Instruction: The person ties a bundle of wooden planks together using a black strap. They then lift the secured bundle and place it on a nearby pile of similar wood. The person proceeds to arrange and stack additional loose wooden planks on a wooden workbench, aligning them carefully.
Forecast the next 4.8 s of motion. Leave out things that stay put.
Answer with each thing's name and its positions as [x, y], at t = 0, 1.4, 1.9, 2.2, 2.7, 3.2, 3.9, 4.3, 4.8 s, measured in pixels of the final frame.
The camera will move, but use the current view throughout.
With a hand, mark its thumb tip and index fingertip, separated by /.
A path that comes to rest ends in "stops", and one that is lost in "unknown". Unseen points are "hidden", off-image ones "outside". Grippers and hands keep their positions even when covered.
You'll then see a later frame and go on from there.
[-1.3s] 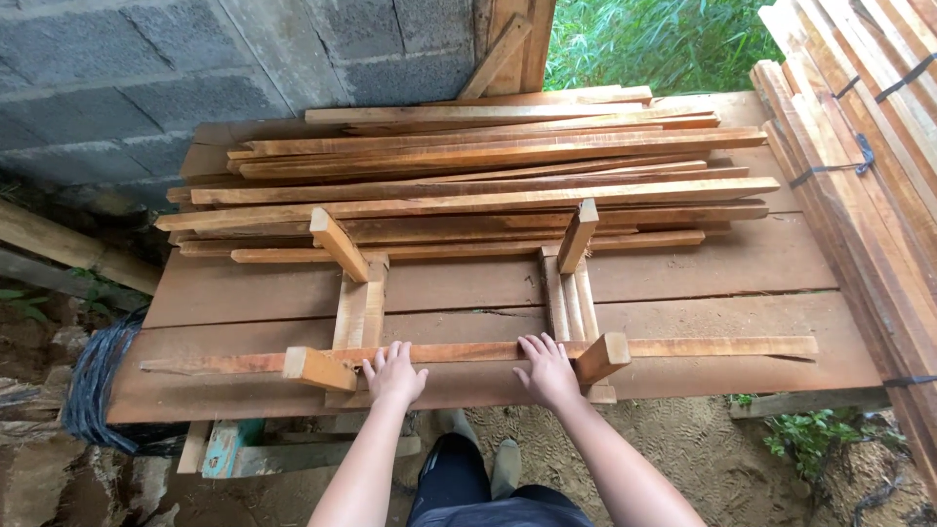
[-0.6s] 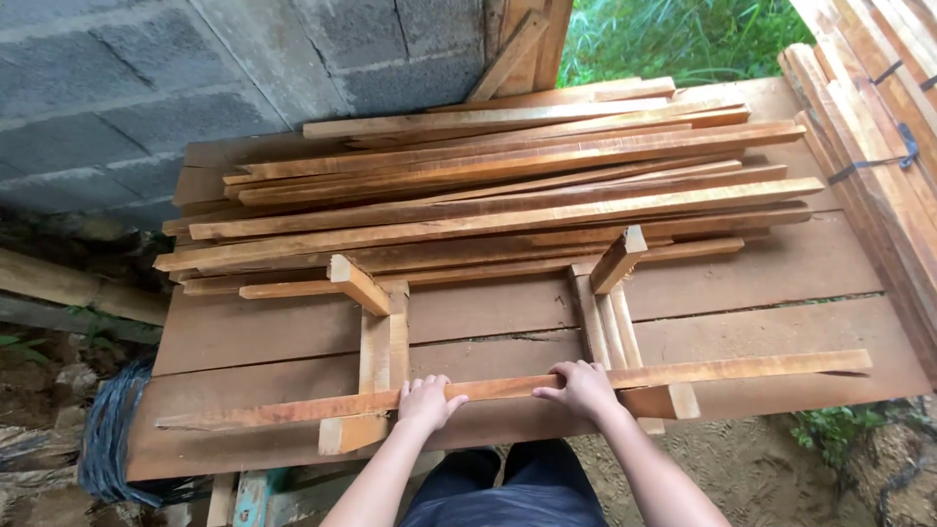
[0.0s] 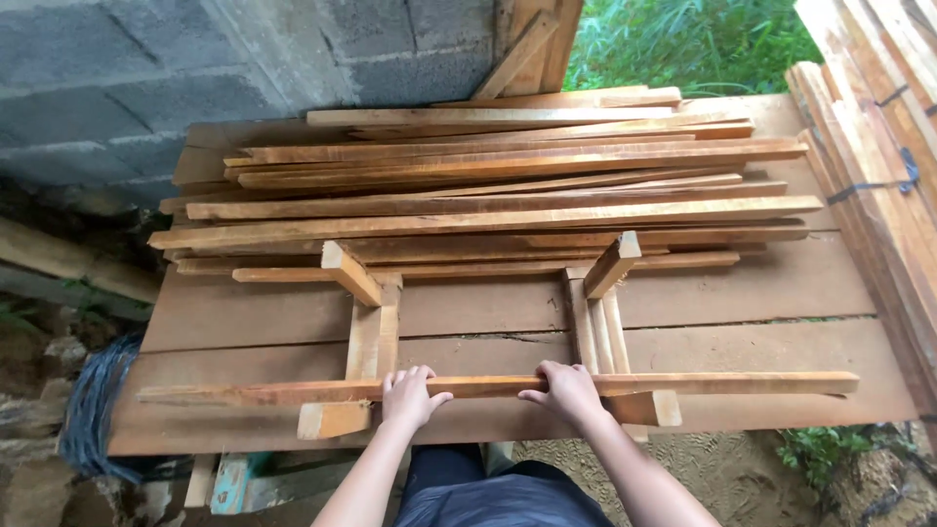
left hand: [451, 395]/[431, 376] [459, 397]/[443, 374] [460, 401]/[446, 380] [460, 401]/[445, 379] [460, 403]/[446, 382] [461, 403]/[446, 376] [449, 385]/[441, 389] [453, 293]/[449, 310] [422, 236]/[417, 213]
right hand: [521, 394]/[540, 375] [510, 394]/[532, 377] [510, 395]/[531, 378] [510, 397]/[530, 379] [511, 397]/[531, 380] [505, 400]/[527, 383] [496, 387]/[521, 384] [489, 296]/[503, 292] [501, 228]/[506, 205]

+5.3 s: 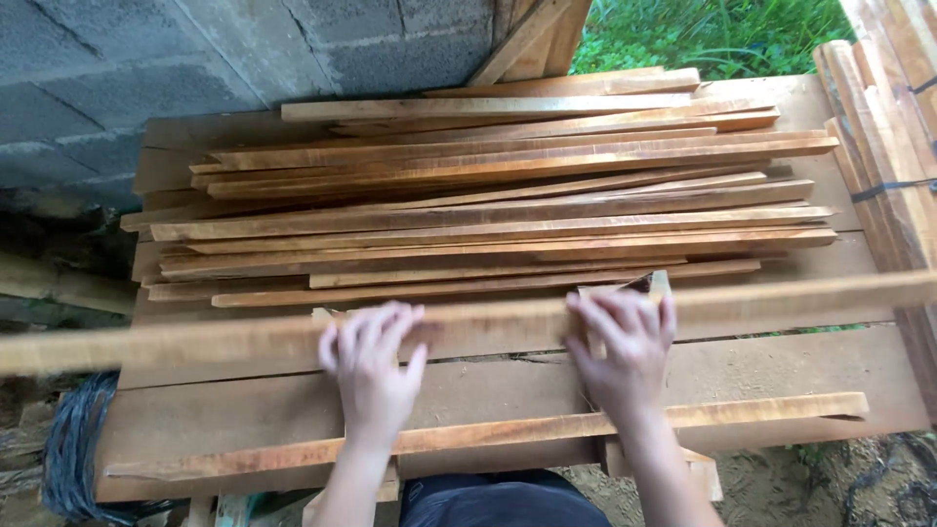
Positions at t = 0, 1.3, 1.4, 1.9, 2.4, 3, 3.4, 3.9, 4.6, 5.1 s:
long pale wooden plank: [495, 322] [497, 382] [500, 395] [506, 403] [504, 401] [502, 403] [500, 403] [506, 410] stops
left hand: [426, 348]/[420, 315] [450, 390]/[445, 373] [455, 405]/[446, 384] [473, 425]/[452, 391] [473, 424]/[455, 391] [473, 429]/[452, 382] [470, 425]/[454, 394] [469, 336]/[451, 326] [412, 278]/[419, 299] [409, 271]/[412, 275]
right hand: [563, 333]/[572, 299] [519, 388]/[522, 370] [523, 398]/[524, 379] [526, 405]/[529, 386] [524, 404]/[528, 387] [517, 408]/[528, 395] [509, 406]/[525, 390] [512, 332]/[522, 324] [561, 272]/[545, 294] [556, 268]/[550, 271]

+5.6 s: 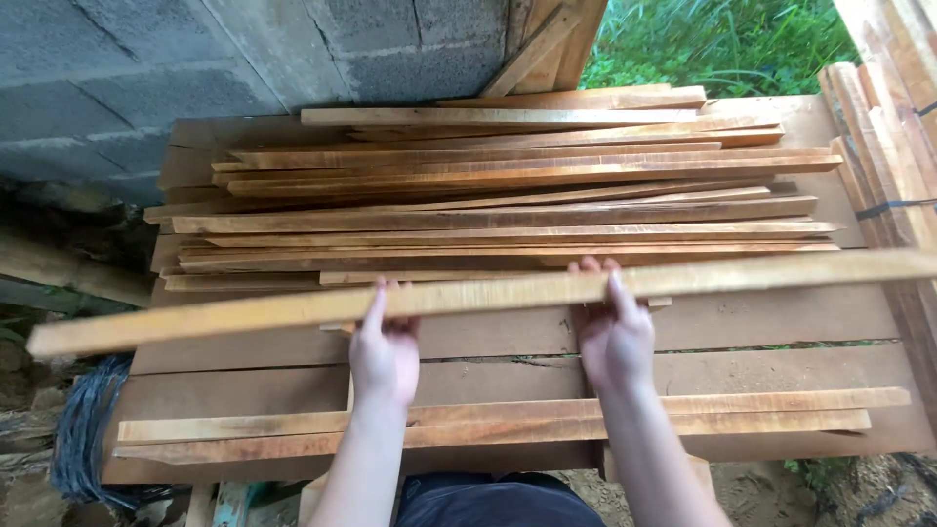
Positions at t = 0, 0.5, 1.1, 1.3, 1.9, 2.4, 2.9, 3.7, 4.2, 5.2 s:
reddish wooden plank with pointed end: [490, 432] [490, 432] [490, 432] [490, 432] [490, 432] [490, 432] [492, 429] [493, 427] [480, 377] [493, 365]
long pale wooden plank: [505, 413] [505, 413] [505, 413] [505, 413] [505, 413] [505, 413] [505, 413] [506, 407] [494, 359] [507, 348]
short yellowish wooden plank: [498, 294] [500, 353] [507, 348] [509, 351] [507, 385] [512, 381] [508, 387] [509, 384] [495, 336] [506, 330]
left hand: [375, 293]/[381, 278] [423, 346]/[429, 344] [489, 424]/[485, 399] [487, 448]/[488, 411] [485, 444]/[488, 418] [484, 443]/[487, 418] [485, 443]/[488, 417] [485, 442]/[486, 418] [479, 389]/[480, 366] [443, 197]/[430, 170]
right hand: [620, 274]/[604, 261] [584, 341]/[573, 338] [507, 344]/[516, 330] [498, 350]/[502, 340] [497, 392]/[508, 373] [495, 392]/[507, 373] [491, 394]/[501, 376] [492, 424]/[502, 370] [506, 392]/[496, 327] [525, 195]/[545, 164]

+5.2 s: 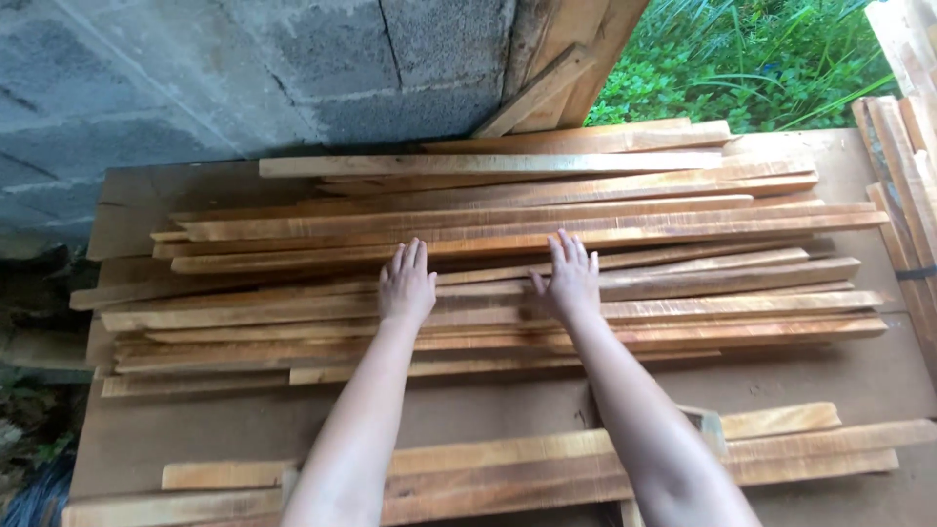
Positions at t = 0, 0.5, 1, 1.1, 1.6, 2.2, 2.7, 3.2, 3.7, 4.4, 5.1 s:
wooden plank with jagged end: [466, 218] [466, 218] [479, 228] [482, 228] [477, 245] [526, 387] outside outside stops
left hand: [436, 275]/[419, 242] [417, 274]/[412, 240] [422, 240]/[414, 220] [421, 234]/[416, 221] [442, 263]/[417, 241] [455, 400]/[437, 358] outside outside/[456, 517] outside/[458, 510] outside/[462, 512] outside/[462, 518]
right hand: [532, 272]/[554, 235] [556, 256]/[557, 232] [545, 229]/[560, 209] [542, 223]/[557, 208] [538, 249]/[562, 237] [624, 416]/[647, 350] outside outside/[558, 521] outside/[556, 522] outside/[560, 517] outside/[559, 524]

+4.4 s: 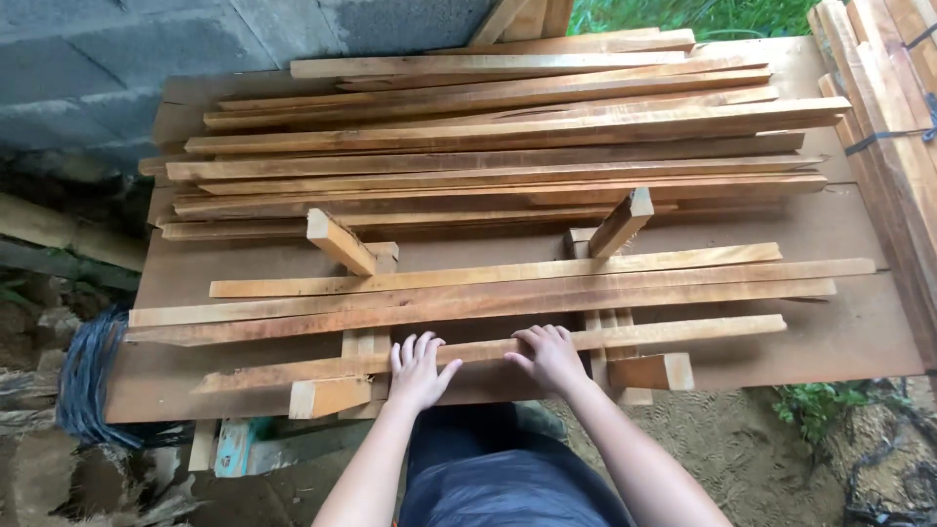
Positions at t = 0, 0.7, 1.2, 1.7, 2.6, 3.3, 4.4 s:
wooden plank with jagged end: [492, 350] [490, 355] [488, 354] [489, 357] [490, 359] [488, 362] [467, 362]
left hand: [458, 365]/[437, 339] [457, 365]/[437, 343] [458, 366]/[439, 343] [458, 369]/[439, 341] [456, 376]/[441, 350] [453, 375]/[439, 360] [435, 341]/[420, 306]
right hand: [507, 354]/[519, 334] [506, 362]/[518, 342] [508, 363]/[519, 341] [509, 364]/[520, 343] [499, 365]/[518, 343] [493, 370]/[513, 351] [498, 330]/[510, 300]

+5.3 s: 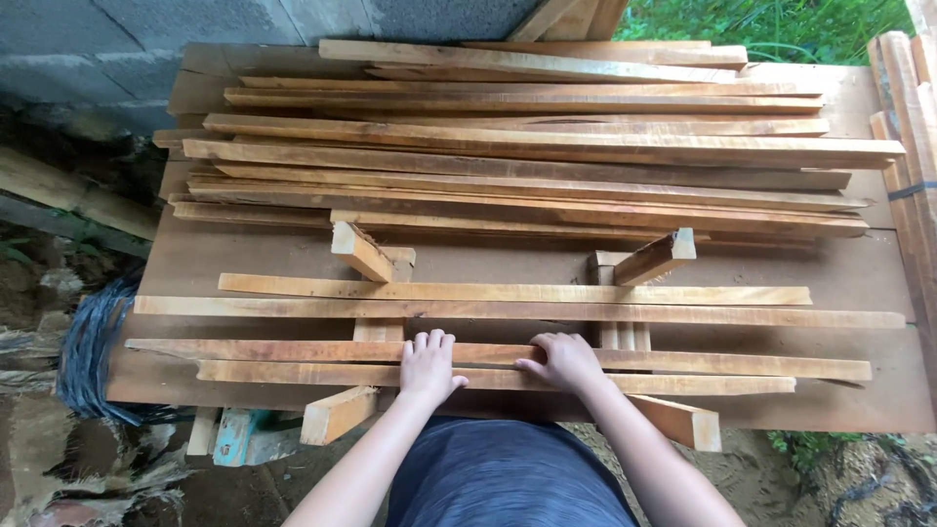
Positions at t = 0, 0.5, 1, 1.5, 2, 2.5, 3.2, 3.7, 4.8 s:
long pale wooden plank: [512, 312] [512, 312] [512, 312] [506, 315] [503, 313] [505, 337] stops
short yellowish wooden plank: [514, 291] [514, 291] [514, 291] [514, 291] [514, 291] [514, 291] [514, 291] [514, 291] [510, 312]
left hand: [464, 384]/[448, 338] [462, 384]/[450, 339] [464, 383]/[454, 344] [468, 357]/[455, 328] [451, 332]/[456, 301] [474, 375]/[450, 323] [472, 374]/[453, 322] [474, 384]/[450, 322] [480, 390]/[455, 335]
right hand: [519, 365]/[536, 347] [515, 368]/[531, 349] [501, 363]/[533, 357] [534, 331]/[543, 309] [529, 319]/[543, 304] [517, 337]/[535, 321] [507, 344]/[527, 327] [497, 342]/[522, 331] [499, 321]/[511, 305]

